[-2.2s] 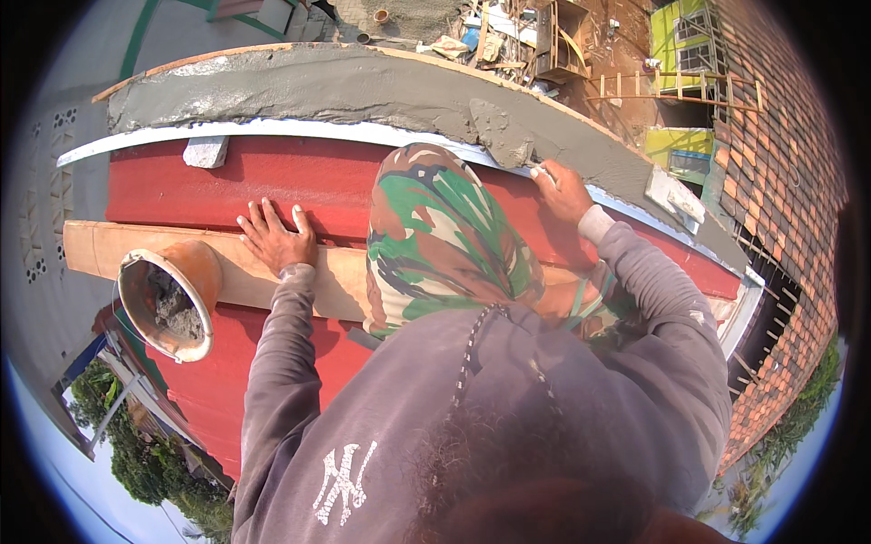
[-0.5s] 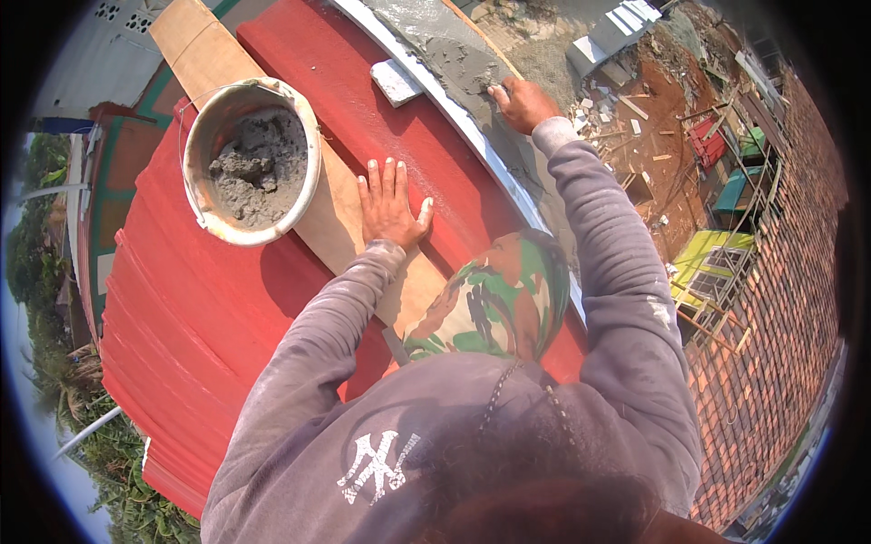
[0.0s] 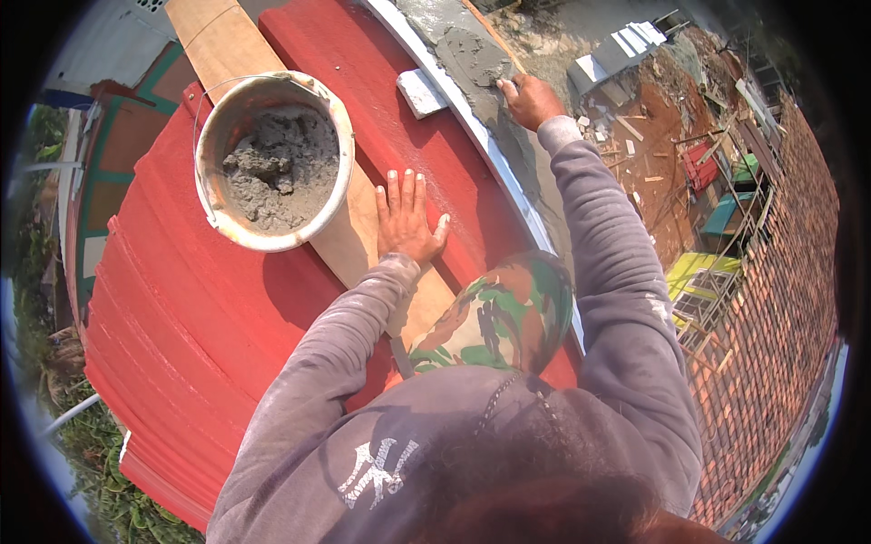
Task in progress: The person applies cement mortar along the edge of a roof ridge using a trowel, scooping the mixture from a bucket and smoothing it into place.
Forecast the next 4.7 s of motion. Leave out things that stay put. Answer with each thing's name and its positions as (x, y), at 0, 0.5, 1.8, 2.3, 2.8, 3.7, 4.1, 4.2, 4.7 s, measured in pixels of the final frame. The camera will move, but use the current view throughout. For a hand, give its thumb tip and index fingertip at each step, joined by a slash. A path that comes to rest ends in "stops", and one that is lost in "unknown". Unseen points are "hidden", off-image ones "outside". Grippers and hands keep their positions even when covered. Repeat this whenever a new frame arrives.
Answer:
metal trowel with pale handle: (487, 73) (465, 38) (521, 172) (510, 145) (292, 129) (296, 198) (312, 179) (315, 178) (387, 2)
left hand: (444, 218)/(418, 176) (446, 218)/(417, 174) (434, 212)/(408, 172) (397, 207)/(380, 168) (396, 207)/(365, 167) (400, 209)/(371, 173) stops
right hand: (498, 83)/(510, 87) (466, 45)/(481, 57) (483, 182)/(487, 186) (511, 190)/(501, 179) (333, 149)/(335, 136) (308, 201)/(331, 201) (345, 178)/(353, 192) (347, 177)/(354, 192) outside/(410, 13)

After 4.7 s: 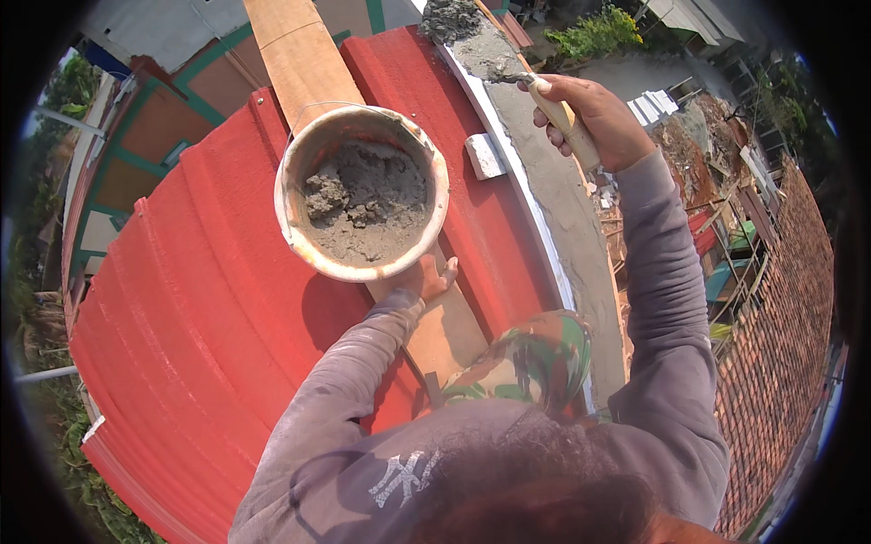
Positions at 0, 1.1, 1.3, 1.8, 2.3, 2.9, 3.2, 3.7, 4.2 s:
metal trowel with pale handle: (512, 76) (498, 39) (480, 40) (493, 46) (485, 72) (433, 200) (406, 169) (404, 217) (403, 226)
right hand: (543, 85)/(524, 91) (505, 48)/(508, 52) (485, 48)/(490, 50) (498, 51)/(495, 61) (496, 84)/(492, 96) (492, 232)/(488, 201) (456, 202)/(453, 189) (443, 218)/(435, 206) (432, 223)/(431, 224)

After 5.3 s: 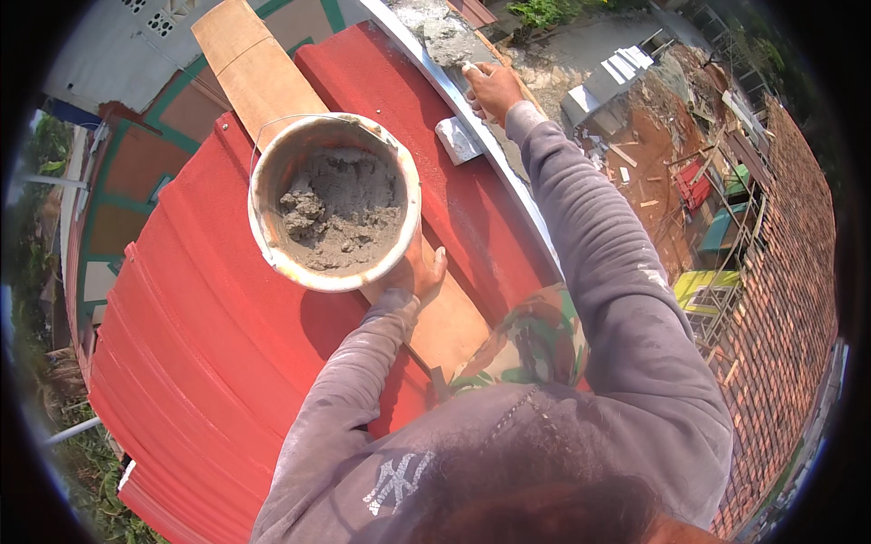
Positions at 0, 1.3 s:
metal trowel with pale handle: (457, 57) (510, 136)
right hand: (466, 73)/(468, 75) (498, 160)/(500, 158)

